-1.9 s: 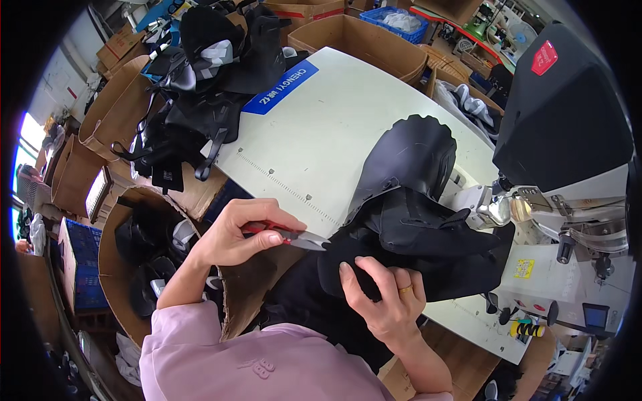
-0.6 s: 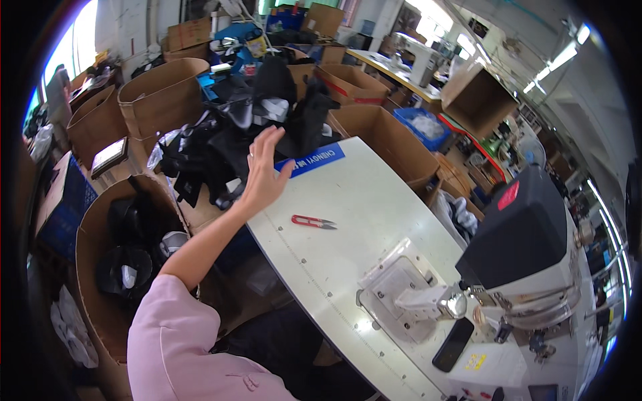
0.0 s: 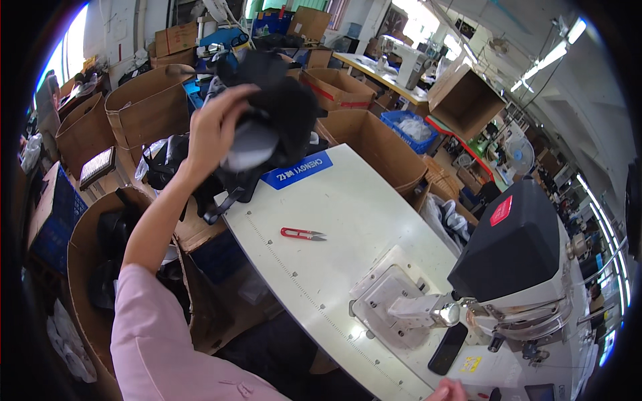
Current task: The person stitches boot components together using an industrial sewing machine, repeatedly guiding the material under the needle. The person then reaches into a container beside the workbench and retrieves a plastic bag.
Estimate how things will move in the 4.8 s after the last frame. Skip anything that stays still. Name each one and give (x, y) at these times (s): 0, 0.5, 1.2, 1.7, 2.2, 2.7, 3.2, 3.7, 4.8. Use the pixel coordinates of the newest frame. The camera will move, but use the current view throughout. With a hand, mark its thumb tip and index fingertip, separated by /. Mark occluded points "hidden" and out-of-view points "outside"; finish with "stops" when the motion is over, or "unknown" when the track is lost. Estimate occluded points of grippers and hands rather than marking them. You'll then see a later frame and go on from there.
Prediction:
black boot upper with gray lining: (266, 115) (359, 289) (366, 339) (366, 332) (367, 334) (366, 334) (360, 338) (372, 333) (405, 346)
left hand: (241, 108)/(252, 94) (375, 272)/(385, 223) (423, 298)/(421, 292) (415, 280)/(422, 280) (424, 284)/(431, 282) (420, 286)/(426, 284) (424, 286)/(431, 285) (422, 280)/(430, 280) (427, 290)/(428, 287)
right hand: (448, 381)/(457, 377) (358, 321)/(370, 315) (403, 334)/(405, 332) (415, 327)/(420, 324) (414, 329)/(418, 325) (415, 329)/(418, 324) (397, 347)/(395, 351) (416, 332)/(413, 337) unknown

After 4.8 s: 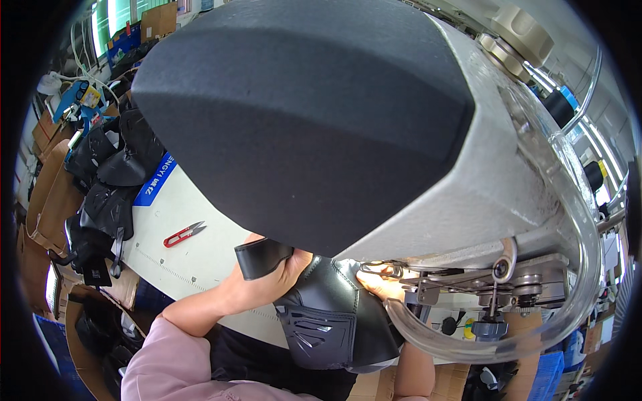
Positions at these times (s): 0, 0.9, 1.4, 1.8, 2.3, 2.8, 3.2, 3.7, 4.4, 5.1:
black boot upper with gray lining: (329, 309) (294, 296) (304, 295) (297, 292) (281, 288) (275, 280) (270, 273) (281, 287) (312, 292) (301, 288)
left hand: (310, 236)/(312, 232) (293, 222)/(300, 206) (281, 352)/(285, 288) (279, 299)/(270, 275) (267, 271)/(264, 255) (265, 243)/(264, 228) (262, 238)/(274, 212) (266, 259)/(258, 247) (317, 329)/(292, 331) (293, 301)/(266, 298)

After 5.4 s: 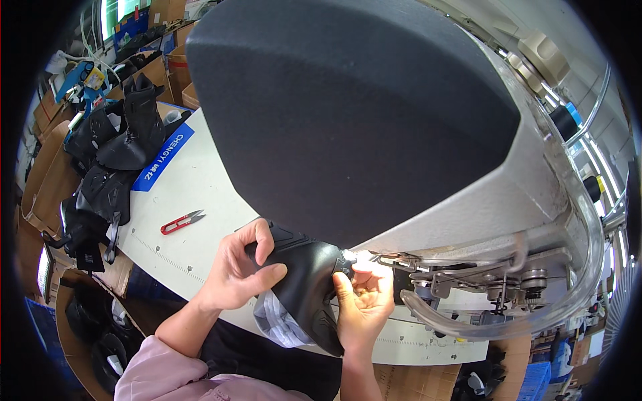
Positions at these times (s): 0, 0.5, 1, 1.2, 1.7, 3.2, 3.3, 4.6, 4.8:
black boot upper with gray lining: (299, 279) (292, 268) (287, 263) (280, 259) (282, 257) (291, 272) (291, 274) (293, 280) (295, 280)
left hand: (282, 271)/(257, 261) (301, 269)/(278, 214) (297, 237)/(301, 203) (295, 225)/(308, 213) (292, 227)/(310, 215) (263, 249)/(261, 232) (278, 261)/(277, 245) (325, 256)/(312, 227) (323, 252)/(315, 226)
right hand: (336, 277)/(355, 267) (326, 273)/(349, 276) (325, 271)/(343, 278) (322, 271)/(339, 277) (326, 269)/(347, 280) (315, 286)/(327, 287) (314, 285)/(327, 286) (336, 294)/(360, 302) (336, 292)/(359, 300)

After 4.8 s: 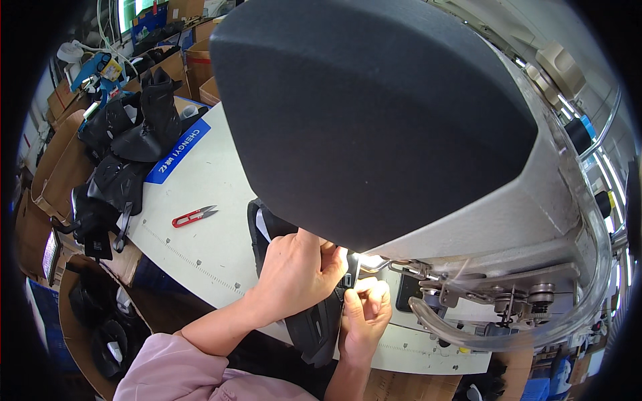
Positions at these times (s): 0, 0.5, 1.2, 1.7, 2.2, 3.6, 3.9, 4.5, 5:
black boot upper with gray lining: (303, 281) (301, 280) (300, 287) (303, 285) (305, 284) (308, 281) (307, 279) (314, 272) (317, 272)
left hand: (333, 254)/(327, 228) (328, 240)/(331, 229) (331, 288)/(335, 273) (332, 293)/(340, 278) (333, 290)/(333, 276) (333, 267)/(313, 257) (332, 263)/(302, 254) (338, 253)/(310, 248) (311, 285)/(295, 263)
right hand: (343, 295)/(366, 305) (343, 286)/(366, 302) (337, 316)/(299, 325) (332, 319)/(297, 328) (335, 313)/(300, 329) (358, 294)/(308, 309) (352, 286)/(298, 303) (369, 277)/(313, 291) (362, 282)/(311, 293)

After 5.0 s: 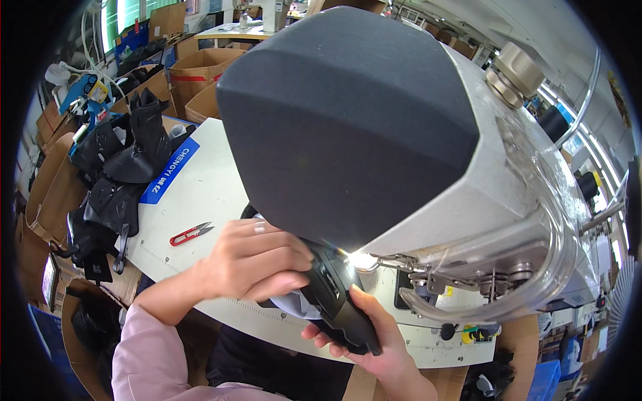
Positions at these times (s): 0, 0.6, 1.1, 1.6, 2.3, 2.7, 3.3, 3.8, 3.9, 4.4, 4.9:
black boot upper with gray lining: (316, 278) (254, 224) (221, 278) (253, 285) (297, 288) (286, 275) (287, 259) (284, 273) stops
left hand: (312, 290)/(295, 271) (250, 271)/(244, 260) (132, 219)/(193, 222) (217, 332)/(246, 299) (315, 251)/(318, 238) (313, 224)/(322, 212) (325, 330)/(319, 319) (338, 268)/(307, 256) (330, 263)/(312, 255) (325, 254)/(316, 258) (338, 250)/(311, 264)
right hand: (360, 284)/(312, 298) (317, 307)/(320, 283) (243, 342)/(284, 319) (278, 317)/(293, 311) (343, 280)/(353, 279) (334, 271)/(345, 266) (327, 292)/(334, 296) (323, 287)/(329, 289) (330, 287)/(333, 286) (338, 280)/(337, 276) (338, 285)/(339, 279)

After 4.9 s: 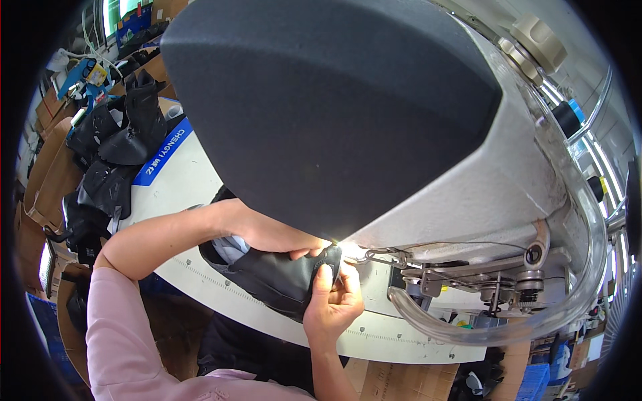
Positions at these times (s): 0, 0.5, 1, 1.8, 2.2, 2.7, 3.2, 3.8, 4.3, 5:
black boot upper with gray lining: (273, 261) (272, 259) (274, 259) (286, 262) (283, 264) (285, 263) (288, 264) (290, 264) (291, 266) (297, 267)
left hand: (326, 235)/(297, 249) (322, 237)/(293, 251) (301, 249)/(293, 249) (310, 308)/(316, 281) (315, 303)/(318, 281) (312, 291)/(317, 269) (315, 275)/(308, 259) (307, 257)/(301, 240) (294, 254)/(299, 240) (298, 240)/(303, 230)
right hand: (327, 272)/(329, 266) (322, 265)/(324, 259) (307, 297)/(317, 297) (312, 304)/(334, 306) (312, 305)/(334, 308) (309, 297)/(333, 300) (311, 287)/(333, 291) (307, 280)/(329, 284) (308, 278)/(329, 284) (318, 269)/(329, 267)

